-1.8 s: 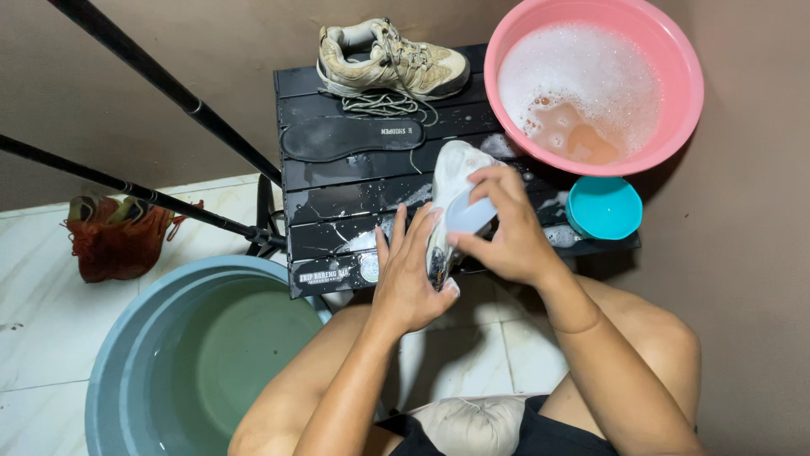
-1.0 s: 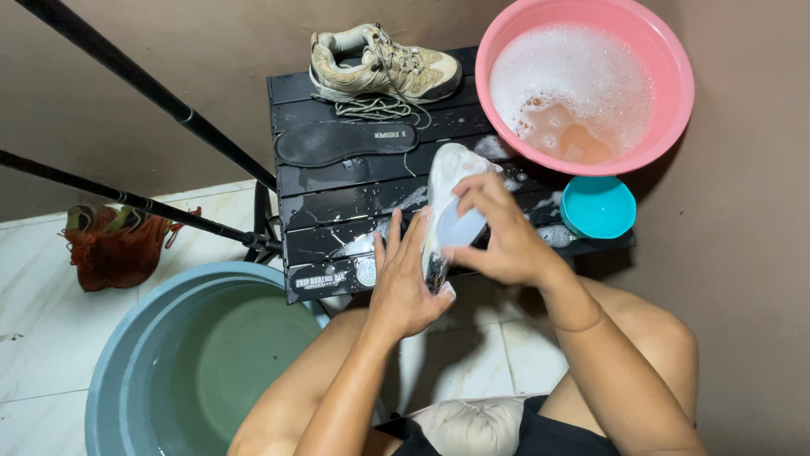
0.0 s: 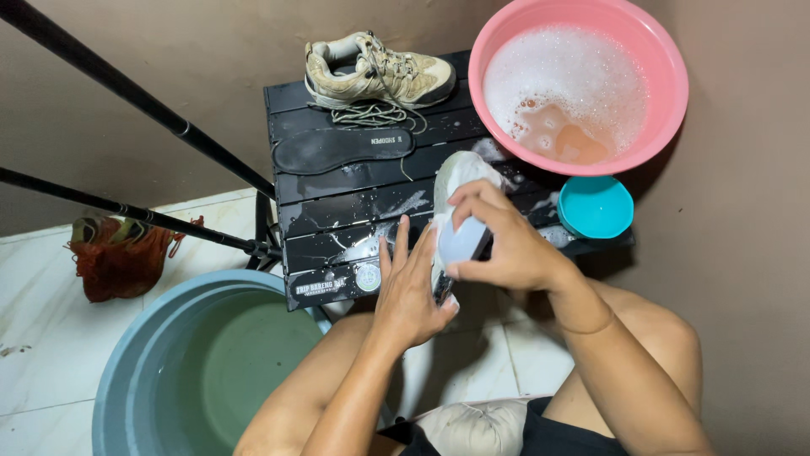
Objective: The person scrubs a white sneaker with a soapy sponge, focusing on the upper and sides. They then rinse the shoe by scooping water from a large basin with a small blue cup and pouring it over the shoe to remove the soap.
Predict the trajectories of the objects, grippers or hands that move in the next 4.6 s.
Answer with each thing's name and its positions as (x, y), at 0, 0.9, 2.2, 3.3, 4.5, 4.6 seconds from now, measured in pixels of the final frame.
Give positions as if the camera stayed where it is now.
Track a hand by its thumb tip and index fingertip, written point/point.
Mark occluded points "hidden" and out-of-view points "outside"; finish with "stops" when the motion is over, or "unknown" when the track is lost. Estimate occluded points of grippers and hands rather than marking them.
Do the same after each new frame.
soapy white sneaker: (456, 219) (446, 213) (438, 213) (441, 215) (439, 211) (437, 209)
pale blue scrub brush: (462, 239) (458, 249) (455, 254) (445, 269) (460, 234) (454, 241)
left hand: (450, 303)/(436, 228) (439, 277)/(425, 220) (433, 298)/(412, 213) (447, 305)/(418, 215) (437, 299)/(411, 205) (437, 299)/(411, 207)
right hand: (451, 274)/(456, 230) (440, 279)/(463, 245) (435, 278)/(462, 254) (431, 300)/(451, 270) (440, 257)/(467, 237) (434, 262)/(463, 243)

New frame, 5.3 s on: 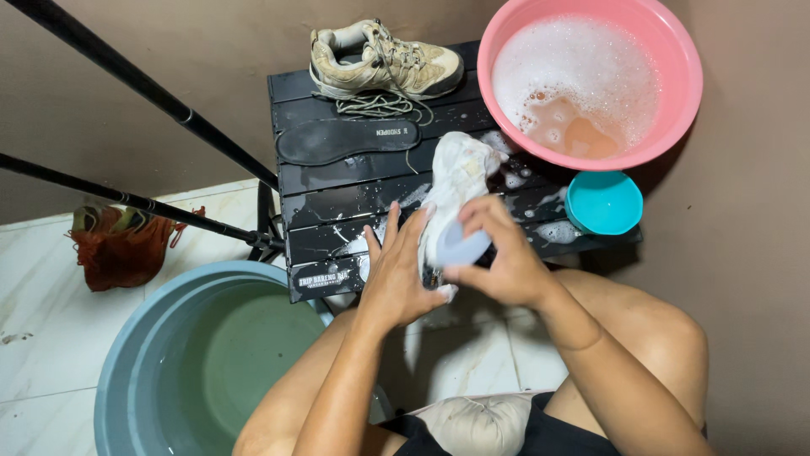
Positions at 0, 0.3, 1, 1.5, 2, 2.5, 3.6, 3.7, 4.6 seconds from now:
soapy white sneaker: (451, 206) (452, 205) (458, 208) (458, 205) (451, 210) (443, 207) (418, 210) (418, 209) (433, 209)
pale blue scrub brush: (463, 244) (470, 227) (440, 281) (438, 274) (477, 212) (460, 238) hidden hidden hidden
left hand: (451, 296)/(429, 211) (449, 302)/(428, 211) (443, 309)/(434, 217) (440, 305)/(436, 216) (446, 301)/(429, 211) (439, 280)/(412, 207) (421, 260)/(383, 205) (434, 279)/(402, 208) (463, 279)/(417, 215)
right hand: (444, 272)/(469, 241) (451, 252)/(478, 227) (429, 315)/(436, 290) (425, 311)/(431, 282) (455, 239)/(481, 219) (443, 264)/(465, 238) (444, 205)/(446, 175) (425, 217)/(427, 176) (448, 207)/(454, 195)

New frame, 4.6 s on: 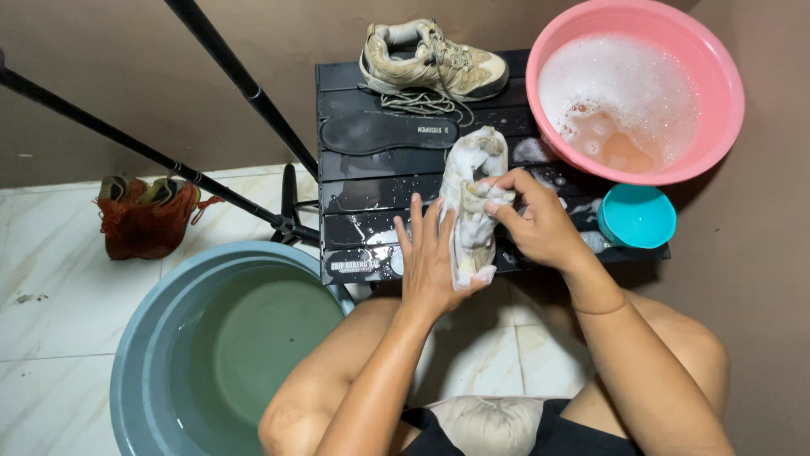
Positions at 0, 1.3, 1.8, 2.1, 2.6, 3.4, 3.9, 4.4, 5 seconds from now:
soapy white sneaker: (472, 208) (475, 213) (478, 234) (476, 229) (480, 224) (479, 221) (484, 223) (477, 226) (473, 225)
pale blue scrub brush: hidden (626, 137) (536, 222) (500, 260) (499, 276) (519, 258) (533, 231) (521, 233) (505, 265)
left hand: (494, 278)/(453, 213) (464, 220)/(459, 190) (467, 229)/(457, 205) (476, 232)/(471, 203) (478, 228)/(485, 216) (509, 274)/(486, 201) (506, 270)/(479, 196) (502, 297)/(478, 202) (496, 305)/(477, 202)
right hand: (489, 206)/(496, 195) (597, 148)/(640, 129) (513, 249)/(540, 206) (477, 284)/(493, 263) (479, 303)/(494, 286) (496, 286)/(517, 262) (524, 233)/(537, 229) (494, 256)/(522, 240) (487, 292)/(501, 270)

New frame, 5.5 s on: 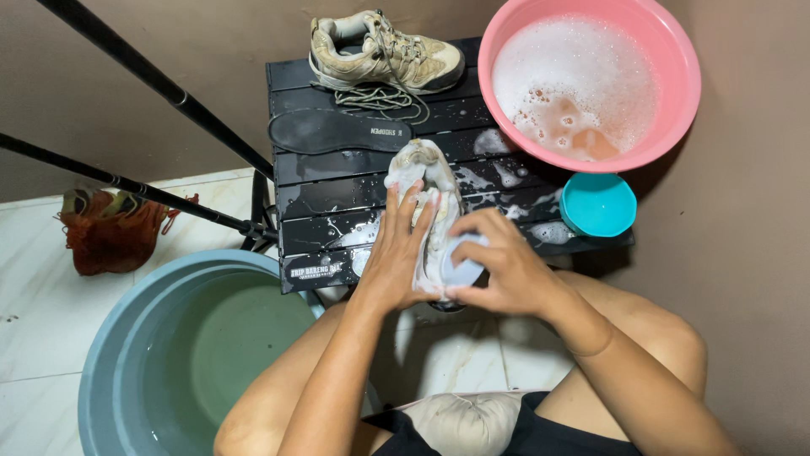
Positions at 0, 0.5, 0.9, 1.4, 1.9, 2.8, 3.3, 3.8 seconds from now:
pale blue scrub brush: (463, 258) (478, 225) (469, 258) (458, 265) (465, 252) (471, 199) (469, 199) (460, 221)
right hand: (448, 290)/(459, 266) (455, 245)/(473, 230) (451, 288)/(457, 266) (447, 274)/(453, 247) (449, 277)/(453, 250) (449, 221)/(469, 202) (445, 218)/(468, 202) (439, 241)/(458, 223)

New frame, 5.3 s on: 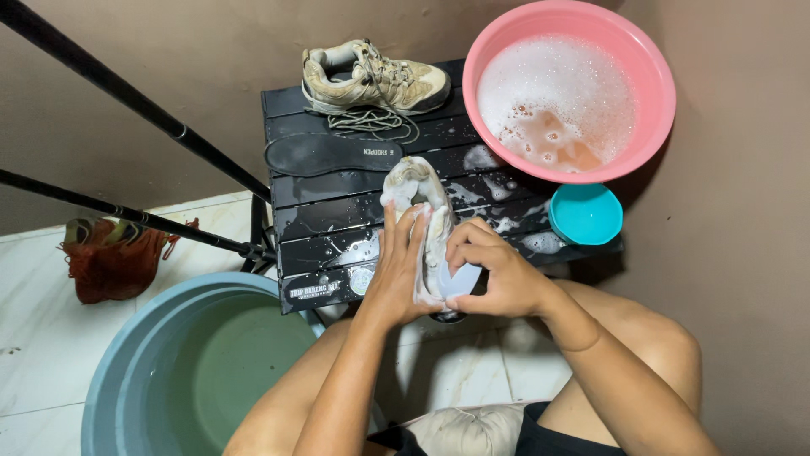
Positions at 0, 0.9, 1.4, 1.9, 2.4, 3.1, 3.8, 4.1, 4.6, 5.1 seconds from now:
soapy white sneaker: (428, 236) (429, 236) (428, 235) (421, 239) (425, 258) (427, 259) (427, 260) (425, 258) (417, 252) (418, 250)
pale blue scrub brush: (463, 275) (448, 245) (453, 270) (492, 245) (481, 237) (481, 233) (485, 227) (489, 231) (467, 233) (463, 240)
left hand: (453, 312)/(427, 210) (448, 312)/(428, 213) (439, 307)/(423, 211) (429, 254)/(410, 228) (420, 277)/(423, 224) (433, 274)/(425, 224) (407, 294)/(417, 245) (420, 283)/(416, 243) (422, 273)/(411, 240) (420, 272)/(411, 242)
right hand: (443, 303)/(454, 278) (431, 265)/(444, 245) (434, 295)/(452, 269) (472, 264)/(486, 240) (459, 250)/(480, 231) (456, 248)/(481, 227) (466, 239)/(488, 215) (468, 237)/(493, 219) (446, 247)/(473, 232) (443, 257)/(466, 239)

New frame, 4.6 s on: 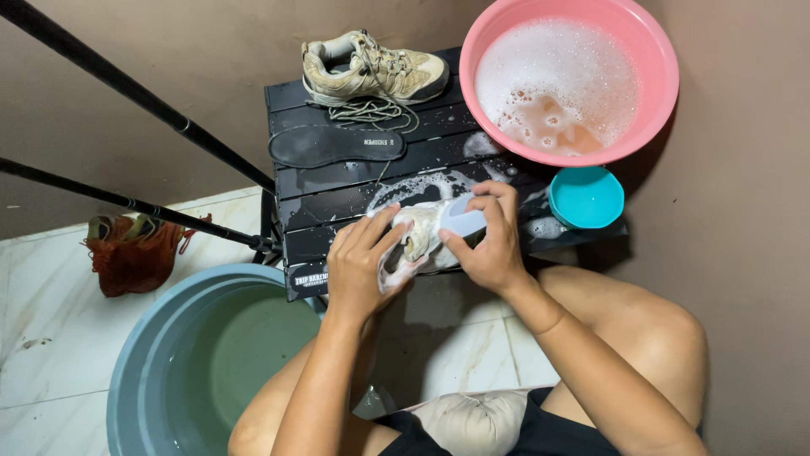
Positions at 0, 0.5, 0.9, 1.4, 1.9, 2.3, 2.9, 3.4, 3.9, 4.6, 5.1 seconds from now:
left hand: (420, 258)/(409, 226) (419, 258)/(410, 228) (431, 253)/(411, 225) stops
right hand: (444, 232)/(471, 217) (441, 242)/(464, 225) (444, 237)/(466, 216) (448, 233)/(469, 214) (444, 231)/(467, 211) (446, 226)/(469, 211) (451, 218)/(471, 203) (450, 216)/(472, 200) (447, 219)/(470, 202) (437, 240)/(454, 216) (441, 242)/(456, 219)

